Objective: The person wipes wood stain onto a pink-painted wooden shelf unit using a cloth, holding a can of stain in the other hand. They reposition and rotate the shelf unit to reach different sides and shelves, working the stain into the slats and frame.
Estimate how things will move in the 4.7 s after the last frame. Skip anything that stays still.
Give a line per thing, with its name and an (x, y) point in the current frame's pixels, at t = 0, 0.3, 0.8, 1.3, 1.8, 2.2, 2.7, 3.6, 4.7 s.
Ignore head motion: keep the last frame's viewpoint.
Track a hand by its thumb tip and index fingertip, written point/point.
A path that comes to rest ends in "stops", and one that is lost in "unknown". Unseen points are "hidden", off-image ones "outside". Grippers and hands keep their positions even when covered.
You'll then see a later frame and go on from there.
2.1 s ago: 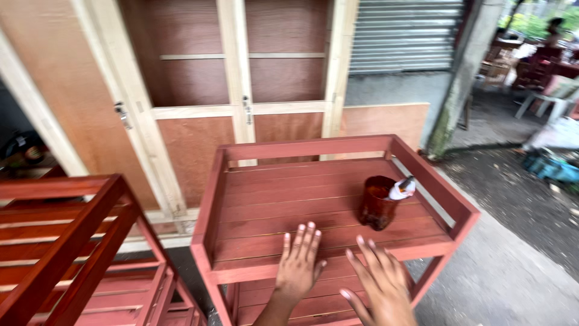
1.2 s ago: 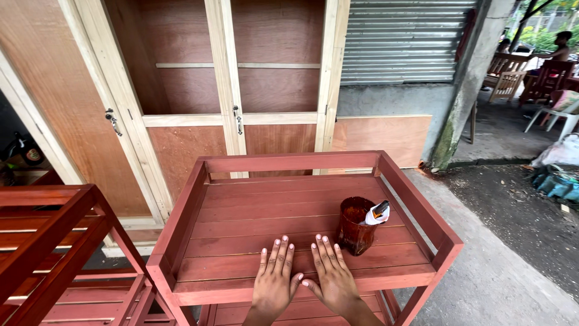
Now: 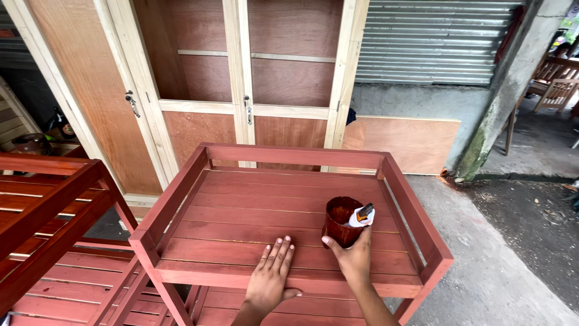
pink wooden shelf unit: (285, 252) (285, 252) (288, 211) (289, 186) (287, 179) (287, 179) (287, 180) (288, 240) (288, 240)
dark red stain can: (342, 222) (343, 216) (339, 187) (330, 166) (323, 182) (320, 184) (319, 201) (333, 234) outside
brush wrapped in white and black cloth: (362, 216) (362, 207) (360, 179) (346, 158) (338, 173) (333, 175) (332, 190) (348, 230) outside
left hand: (306, 295)/(291, 241) (305, 289)/(297, 241) (304, 235)/(298, 197) (306, 197)/(299, 168) (307, 186)/(301, 159) (306, 185)/(300, 159) (302, 192)/(294, 163) (332, 264)/(318, 215) outside
right hand: (324, 238)/(361, 215) (330, 226)/(358, 208) (326, 196)/(353, 182) (318, 179)/(344, 167) (313, 196)/(338, 182) (310, 199)/(335, 186) (309, 214)/(335, 197) (322, 255)/(347, 228) outside

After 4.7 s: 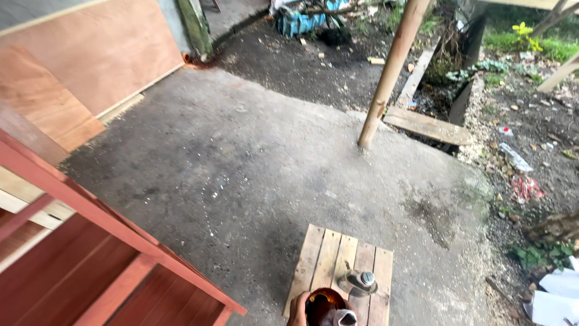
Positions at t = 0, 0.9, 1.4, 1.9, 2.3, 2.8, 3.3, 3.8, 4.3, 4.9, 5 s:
pink wooden shelf unit: (81, 272) (81, 272) (81, 272) (81, 272) (81, 272) outside outside outside outside hidden hidden
dark red stain can: (326, 310) (333, 306) (330, 298) stops
brush wrapped in white and black cloth: (345, 319) (353, 313) stops
left hand: (335, 315)/(307, 273) outside/(310, 288) (283, 312)/(246, 270) (68, 299)/outside unknown
right hand: (308, 308)/(326, 266) outside/(341, 297) outside/(274, 307) (85, 286)/(81, 245) outside outside outside outside outside unknown

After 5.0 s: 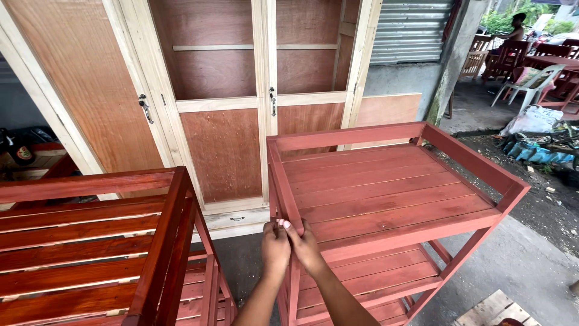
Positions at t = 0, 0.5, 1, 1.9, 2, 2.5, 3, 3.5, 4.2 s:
pink wooden shelf unit: (374, 231) (378, 247) (397, 261) (375, 267) (370, 270) (368, 269) (367, 292) (346, 289) (344, 275)
left hand: (284, 213)/(280, 214) (286, 209)/(270, 206) (314, 251)/(307, 244) (411, 285)/(382, 300) (369, 256)/(350, 249) (298, 246)/(290, 249) (274, 316)/(267, 319) outside outside/(269, 325)
right hand: (282, 217)/(297, 209) (301, 290)/(303, 273) outside outside outside outside outside (504, 302)/(495, 306) (515, 278)/(502, 276)

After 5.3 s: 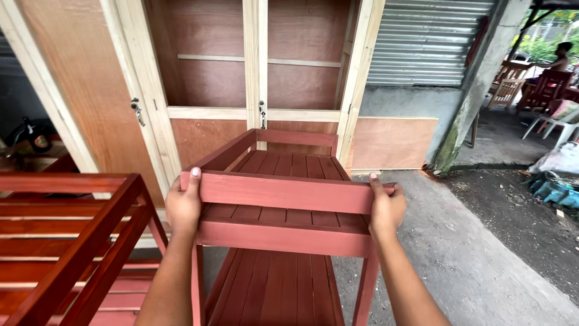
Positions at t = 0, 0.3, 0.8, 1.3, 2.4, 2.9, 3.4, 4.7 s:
pink wooden shelf unit: (282, 231) (281, 204) (274, 184) (279, 184) (297, 206) (293, 221) (292, 230) (299, 231)
left hand: (199, 167)/(193, 174) (220, 144)/(210, 157) (233, 139)/(223, 151) (230, 130)/(218, 143) (272, 202)/(278, 175) (210, 223)/(231, 237) (215, 230)/(228, 242) (219, 232)/(216, 249)
right hand: (375, 172)/(380, 190) (373, 149)/(380, 164) (372, 127)/(380, 141) (346, 129)/(381, 117) (360, 206)/(389, 201) (357, 221)/(368, 228) (372, 239)/(357, 245) (378, 242)/(376, 246)

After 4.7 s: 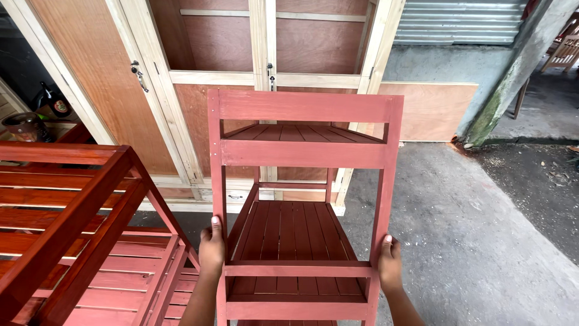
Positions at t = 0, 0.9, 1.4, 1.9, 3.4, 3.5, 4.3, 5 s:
pink wooden shelf unit: (297, 216) (296, 222) (308, 215) (303, 215) (273, 226) stops
left hand: (215, 210)/(215, 225) (213, 232)/(226, 244) (234, 216)/(242, 228) (235, 203)/(237, 215) (369, 304)/outside (394, 316)/outside outside outside
right hand: (389, 228)/(387, 231) (394, 246)/(372, 262) (409, 236)/(388, 249) (404, 225)/(384, 236) outside outside outside outside

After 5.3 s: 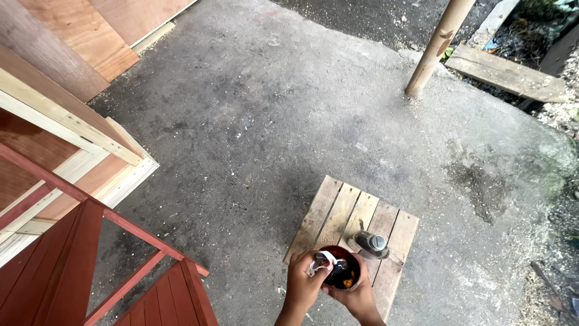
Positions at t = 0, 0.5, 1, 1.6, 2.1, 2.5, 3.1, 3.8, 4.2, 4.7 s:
dark red stain can: (339, 269) (346, 314) outside outside outside outside outside outside outside outside
brush wrapped in white and black cloth: (323, 264) (323, 309) outside hidden hidden hidden hidden hidden hidden hidden
left hand: (330, 267)/(325, 258) (330, 298)/(328, 297) outside outside outside unknown
right hand: (318, 285)/(343, 245) outside/(343, 270) outside outside outside outside outside outside outside outside

